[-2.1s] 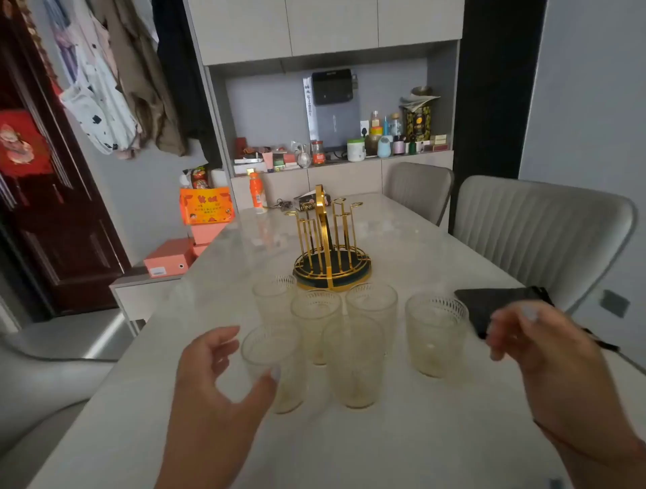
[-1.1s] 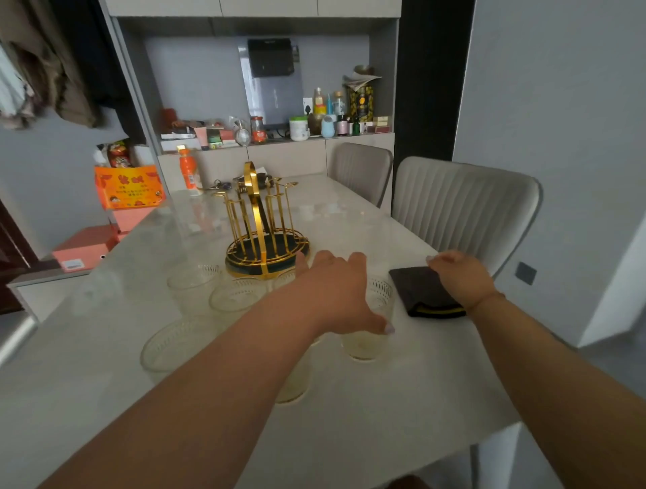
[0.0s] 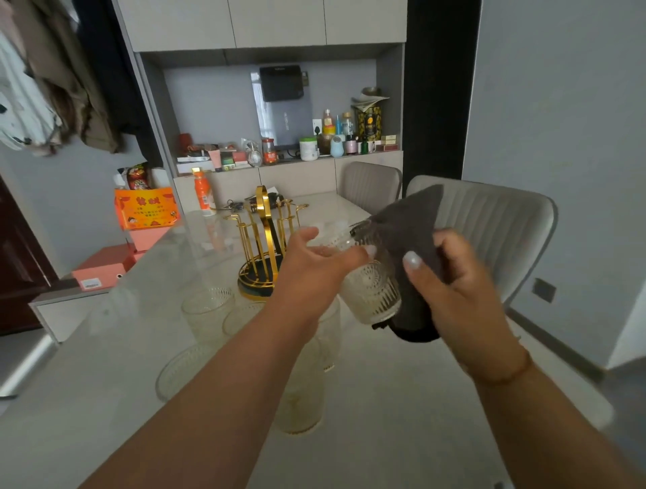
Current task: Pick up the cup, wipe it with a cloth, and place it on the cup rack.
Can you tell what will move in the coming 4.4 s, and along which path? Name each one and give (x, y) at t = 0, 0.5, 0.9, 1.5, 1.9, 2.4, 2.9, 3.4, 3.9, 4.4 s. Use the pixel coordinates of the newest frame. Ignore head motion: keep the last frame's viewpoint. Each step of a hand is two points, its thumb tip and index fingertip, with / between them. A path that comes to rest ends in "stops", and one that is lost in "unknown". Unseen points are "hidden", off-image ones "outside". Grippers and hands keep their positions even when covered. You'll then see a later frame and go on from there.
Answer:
clear embossed glass cup: (363, 279) (316, 263) (358, 276) (356, 266) (355, 287) (341, 282) (342, 297) (306, 295) (291, 323) (289, 336)
left hand: (378, 247)/(325, 227) (336, 225)/(335, 234) (364, 215)/(343, 227) (371, 237)/(360, 224) (328, 227)/(352, 237) (368, 245)/(344, 224) (399, 328)/(348, 254) (335, 305)/(332, 261) (316, 341)/(338, 287) (291, 327)/(346, 305)
right hand: (398, 250)/(399, 239) (345, 284)/(336, 229) (397, 255)/(380, 219) (400, 252)/(384, 215) (402, 249)/(375, 230) (399, 259)/(349, 229) (397, 251)/(343, 243) (451, 192)/(435, 171) (349, 340)/(346, 295) (343, 351)/(312, 281)

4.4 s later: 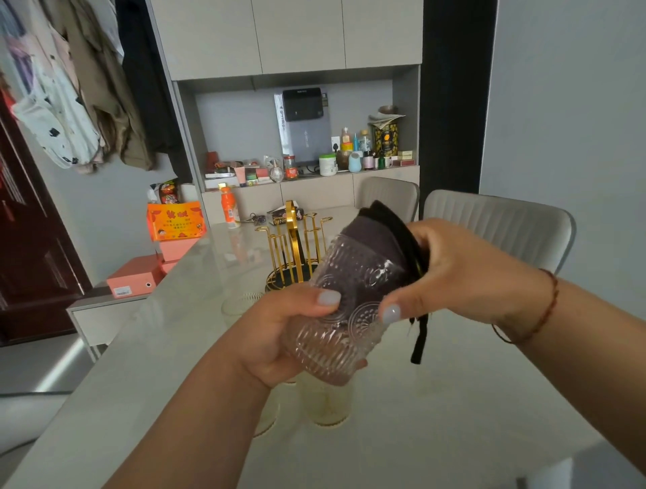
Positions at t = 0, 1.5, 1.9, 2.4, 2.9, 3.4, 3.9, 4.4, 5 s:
clear embossed glass cup: (346, 315) (336, 278) (330, 273) (338, 275) (343, 273) (333, 279) (327, 272) (320, 277) (329, 292)
gray and yellow cloth: (373, 260) (341, 281) (338, 275) (345, 276) (347, 276) (333, 281) (328, 274) (324, 280) (337, 285)
left hand: (345, 310)/(382, 299) (323, 242)/(338, 255) (320, 262)/(318, 241) (327, 282)/(322, 247) (334, 285)/(323, 245) (308, 245)/(320, 253) (298, 233)/(315, 245) (298, 229)/(302, 249) (330, 334)/(319, 261)
right hand: (383, 332)/(355, 277) (353, 359)/(319, 297) (331, 320)/(324, 298) (363, 303)/(330, 295) (386, 281)/(336, 292) (323, 308)/(331, 305) (320, 287)/(319, 299) (307, 298)/(308, 303) (329, 286)/(329, 279)

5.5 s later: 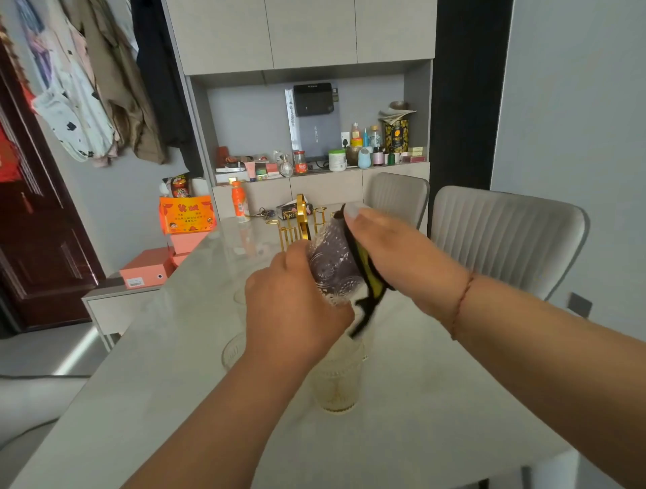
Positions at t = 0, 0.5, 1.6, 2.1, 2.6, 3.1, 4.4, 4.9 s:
clear embossed glass cup: (336, 268) (356, 268) (350, 268) (352, 272) (356, 298) (303, 256) (329, 253) (310, 259)
gray and yellow cloth: (349, 260) (365, 242) (359, 236) (358, 235) (364, 253) (433, 256) (359, 332) (368, 333)
left hand: (351, 302)/(314, 248) (388, 293)/(371, 259) (387, 273)/(369, 253) (387, 269)/(378, 255) (386, 294)/(389, 265) (330, 257)/(325, 233) (355, 265)/(342, 235) (340, 266)/(309, 231)
right hand: (341, 203)/(333, 241) (348, 180)/(385, 222) (329, 180)/(364, 216) (328, 186)/(366, 221) (341, 201)/(367, 237) (452, 223)/(441, 221) (381, 294)/(352, 278) (393, 296)/(363, 289)

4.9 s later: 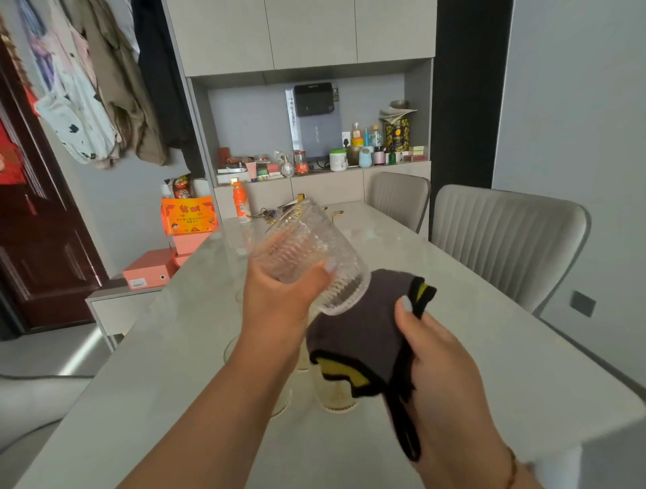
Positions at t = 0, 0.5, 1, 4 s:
clear embossed glass cup: (311, 258) (347, 320) (374, 289) (284, 243)
gray and yellow cloth: (368, 331) (396, 290) (408, 267) (405, 281)
left hand: (340, 265)/(310, 231) (367, 322)/(366, 294) (388, 309)/(364, 300) (322, 272)/(308, 268)
right hand: (393, 294)/(363, 287) (445, 268)/(379, 268) (432, 240)/(408, 257) (439, 248)/(416, 241)

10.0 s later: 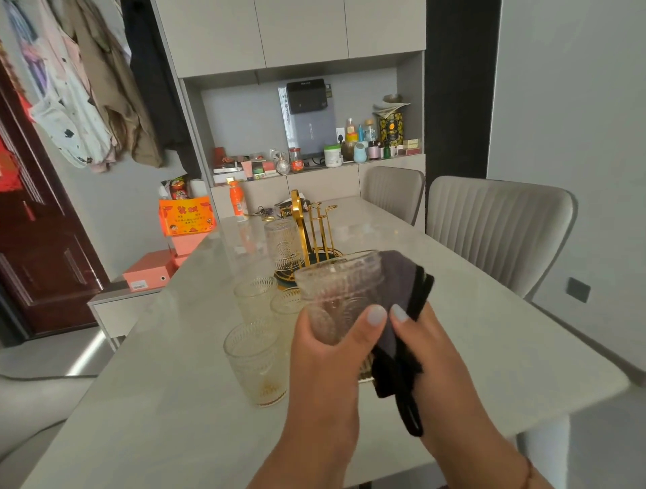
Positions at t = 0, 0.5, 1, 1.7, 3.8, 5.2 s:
gray and yellow cloth: hidden (446, 271) (345, 282) (379, 280) (376, 321) (369, 323)
clear embossed glass cup: (345, 313) (345, 339) (350, 341) (359, 339) (376, 316) (372, 316)
left hand: (408, 324)/(367, 290) (372, 344)/(368, 311) (368, 353)/(363, 306) (379, 352)/(377, 307) (361, 296)/(364, 300) (371, 317)/(361, 293)

